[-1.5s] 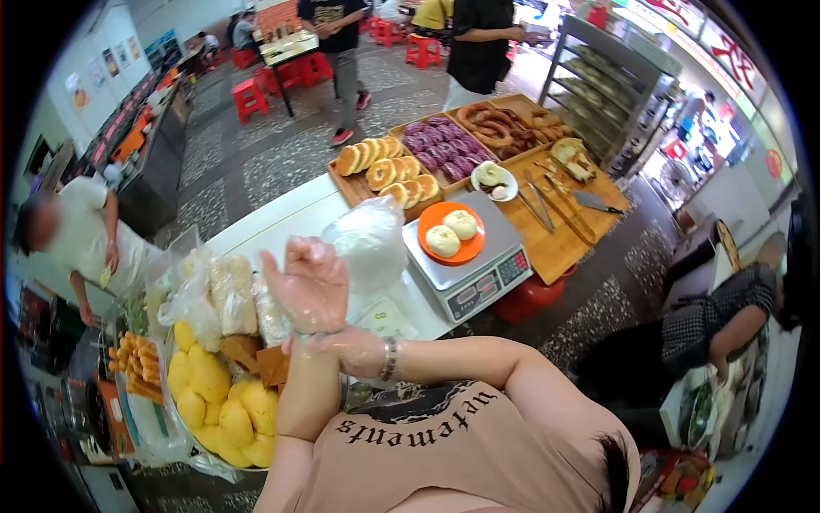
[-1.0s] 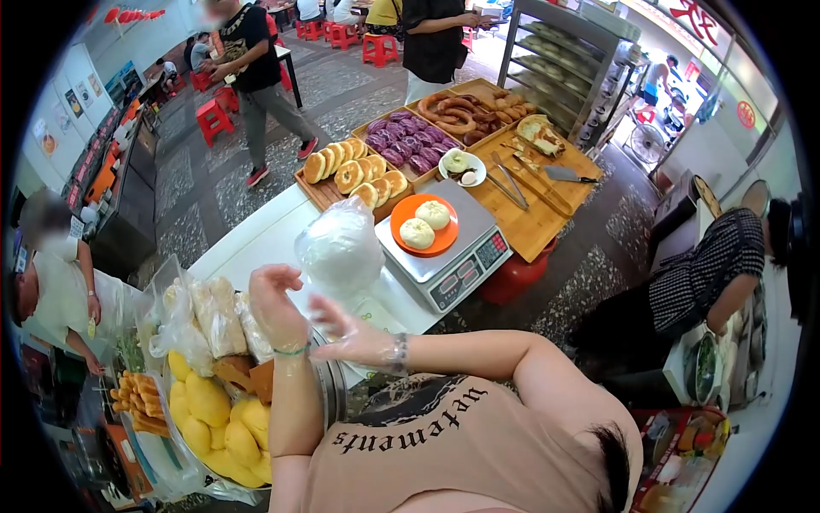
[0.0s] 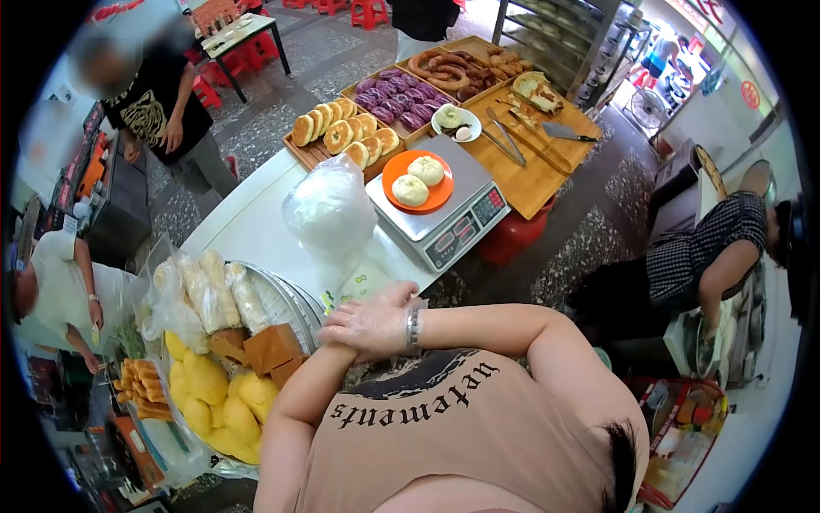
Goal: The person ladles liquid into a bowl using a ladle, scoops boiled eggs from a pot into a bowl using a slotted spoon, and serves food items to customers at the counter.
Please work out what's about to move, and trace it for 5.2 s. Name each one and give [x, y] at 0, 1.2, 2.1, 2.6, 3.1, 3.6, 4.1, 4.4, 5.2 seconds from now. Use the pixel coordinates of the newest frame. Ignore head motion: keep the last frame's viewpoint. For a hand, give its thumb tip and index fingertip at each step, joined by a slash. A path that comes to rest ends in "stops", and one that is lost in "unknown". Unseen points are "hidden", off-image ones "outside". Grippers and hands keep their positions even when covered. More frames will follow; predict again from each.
small plastic-wrapped roll: [176, 315] [176, 315] [148, 287] [158, 318] [159, 312] [161, 315] [171, 318] stops
left hand: [411, 306]/[414, 300] [407, 291]/[403, 288] [168, 295]/[158, 290] [167, 315]/[169, 312] [176, 319]/[159, 304] [174, 320]/[158, 312] [346, 313]/[349, 301] [371, 310]/[377, 301] [356, 281]/[369, 312]
right hand: [356, 359]/[336, 340] [354, 197]/[349, 194] [305, 271]/[301, 271] [315, 279]/[314, 282] [320, 287]/[319, 289] [321, 289]/[319, 292] [331, 287]/[323, 290] [353, 295]/[342, 300] [370, 295]/[364, 305]

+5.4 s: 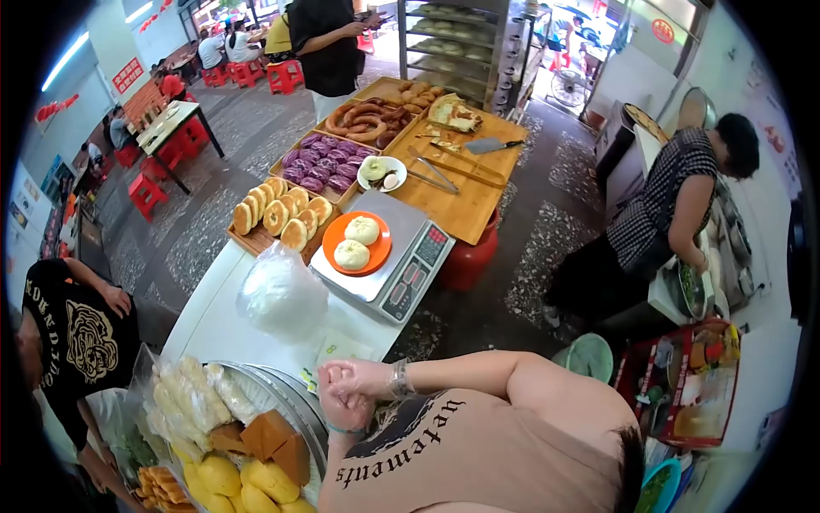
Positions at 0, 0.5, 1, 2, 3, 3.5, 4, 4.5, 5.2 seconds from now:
white plate with bun and egg: [382, 174] [382, 174] [382, 174] [382, 174] [382, 174] [382, 173] [368, 128] [328, 87] [311, 92]
left hand: [315, 368]/[335, 391] [380, 371]/[389, 392] [500, 355]/[527, 348] [422, 319]/[431, 318] [425, 235]/[429, 235] [422, 237]/[426, 236] [397, 251]/[402, 249] [389, 263]/[395, 261] [391, 267]/[396, 266]
right hand: [329, 387]/[322, 380] [390, 380]/[391, 392] [536, 347]/[522, 357] [456, 300]/[451, 305] [471, 173]/[477, 156] [399, 169]/[397, 175] [389, 126]/[383, 129] [347, 87]/[343, 87] [326, 81]/[324, 87]

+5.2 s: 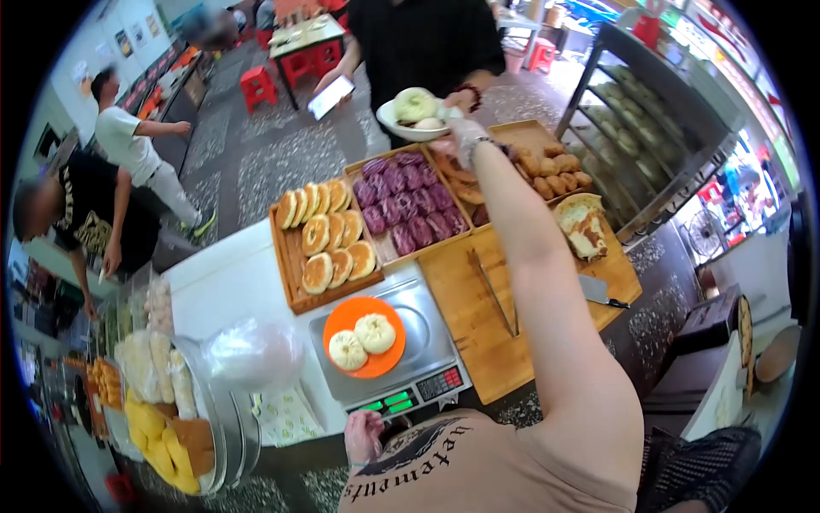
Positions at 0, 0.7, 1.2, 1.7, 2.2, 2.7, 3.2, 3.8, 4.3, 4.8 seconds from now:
white plate with bun and egg: [416, 118] [229, 99] [229, 99] hidden hidden hidden hidden hidden hidden hidden
left hand: [360, 413]/[367, 414] [404, 411]/[413, 411] [316, 512]/[322, 508] outside outside [167, 495]/[172, 496] [192, 489]/[197, 489] [222, 448]/[241, 450] [228, 438]/[238, 435] [219, 435]/[229, 433]
right hand: [442, 114]/[438, 118] [432, 412]/[425, 422] [343, 486]/[345, 485] outside outside [173, 509]/outside [313, 452]/[309, 447] [220, 458]/[226, 471] [371, 395]/[375, 389] [393, 347]/[395, 345]

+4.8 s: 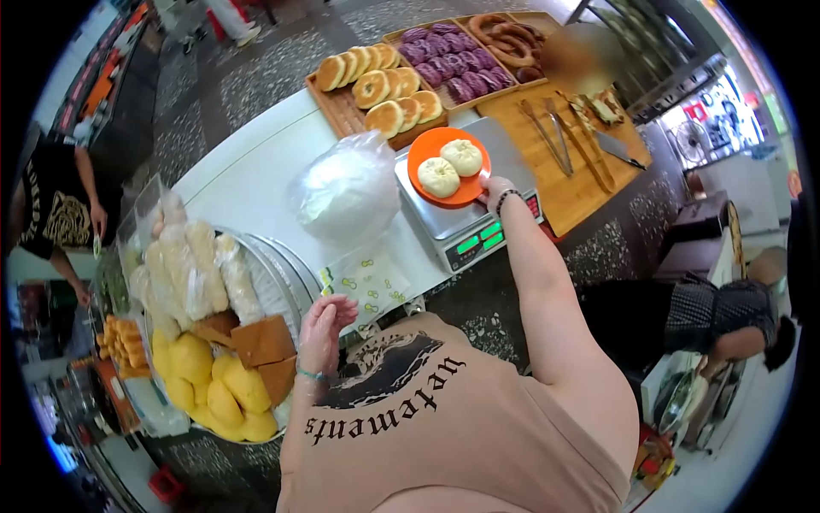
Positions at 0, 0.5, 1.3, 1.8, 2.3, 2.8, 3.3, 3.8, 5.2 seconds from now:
orange plate with two buns: [448, 165] [369, 104] [298, 167] [274, 199] [274, 199] [274, 199] hidden hidden hidden
left hand: [331, 304]/[343, 297] [332, 312]/[344, 305] [316, 334]/[325, 325] [259, 442]/[263, 427] [242, 477]/[246, 467] [213, 473]/[216, 465] [177, 494]/[176, 490] [145, 481]/[142, 473] [125, 455]/[125, 450]
right hand: [480, 179]/[480, 178] [407, 114]/[407, 110] [335, 162]/[335, 165] [429, 26]/[416, 27] outside/[235, 494] [201, 490]/[189, 462] [149, 484]/[147, 475] [106, 456]/[88, 447] [144, 418]/[143, 418]

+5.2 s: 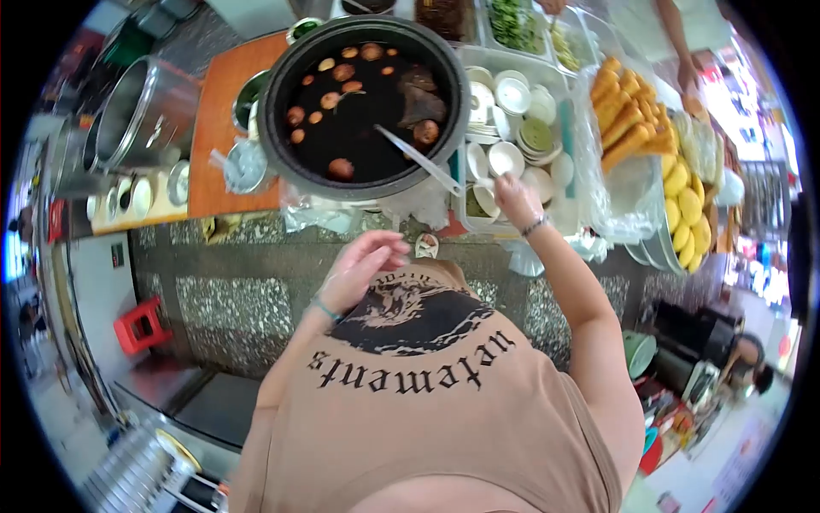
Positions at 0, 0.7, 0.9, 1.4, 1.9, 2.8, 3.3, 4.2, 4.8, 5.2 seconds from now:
small white dish: [505, 160] [365, 210] [307, 213] [276, 216] [278, 217] [271, 221] [273, 213] [286, 161] [334, 112] [321, 124]
metal slotted spoon: [413, 154] [406, 151] [391, 132] [337, 105] [305, 143] [288, 150] [348, 158] [383, 118] [354, 128] [339, 85]
brown boiled egg: hidden hidden hidden hidden hidden hidden [298, 166] [327, 124] [331, 107] [323, 121]
left hand: [381, 248]/[394, 236] [339, 212]/[350, 194] [277, 218]/[292, 200] [241, 223]/[262, 204] [243, 224]/[263, 206] [237, 229]/[255, 212] [237, 222]/[256, 206] [270, 174]/[277, 153] [319, 114]/[328, 99] [301, 133]/[313, 117]
right hand: [499, 190]/[502, 188] [457, 199]/[461, 168] [430, 159]/[430, 142] [349, 132]/[340, 126] [329, 190]/[325, 180] [278, 163]/[292, 164] [386, 161]/[374, 168] [465, 99]/[442, 111] [390, 174]/[382, 163] [361, 118]/[354, 109]

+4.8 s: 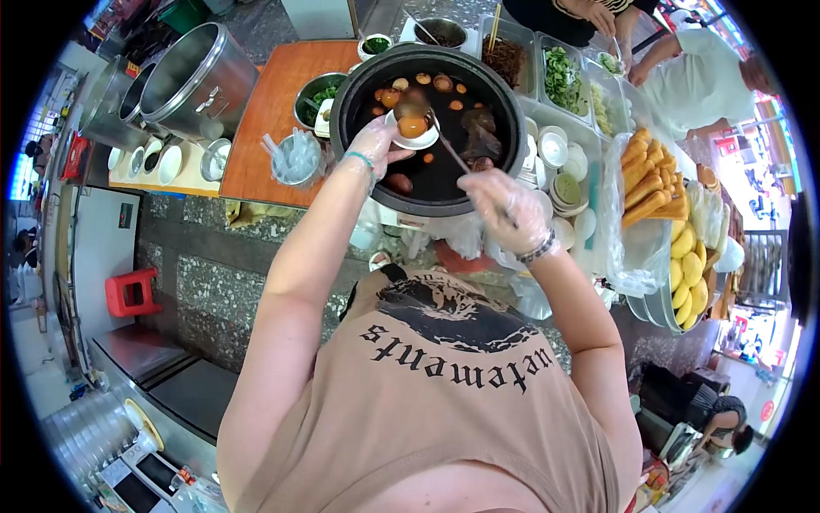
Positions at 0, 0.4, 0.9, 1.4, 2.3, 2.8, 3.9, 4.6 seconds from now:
small white dish: [413, 130] [401, 137] [392, 148] [419, 137] [413, 139] [501, 152] [723, 328] [745, 257]
metal slotted spoon: [450, 149] [434, 107] [436, 92] [474, 94] [496, 156] [531, 202] hidden hidden
brown boiled egg: [411, 124] [403, 135] [403, 137] [432, 131] [431, 135] [516, 158] [724, 332] [748, 257]
brown boiled egg: [392, 97] [392, 97] [370, 94] [399, 97] [401, 117] [567, 153] [753, 344] [762, 285]
left hand: [400, 127]/[409, 117] [381, 140]/[393, 128] [371, 152]/[383, 138] [400, 139]/[410, 127] [397, 140]/[412, 123] [486, 148]/[497, 129] [725, 328]/[724, 319] [744, 263]/[744, 252]
right hand: [476, 196]/[471, 184] [450, 141]/[445, 132] [475, 81]/[460, 87] [539, 85]/[518, 92] [549, 182]/[532, 180] [549, 269]/[533, 264] [722, 342]/[720, 331] [738, 319]/[732, 309]

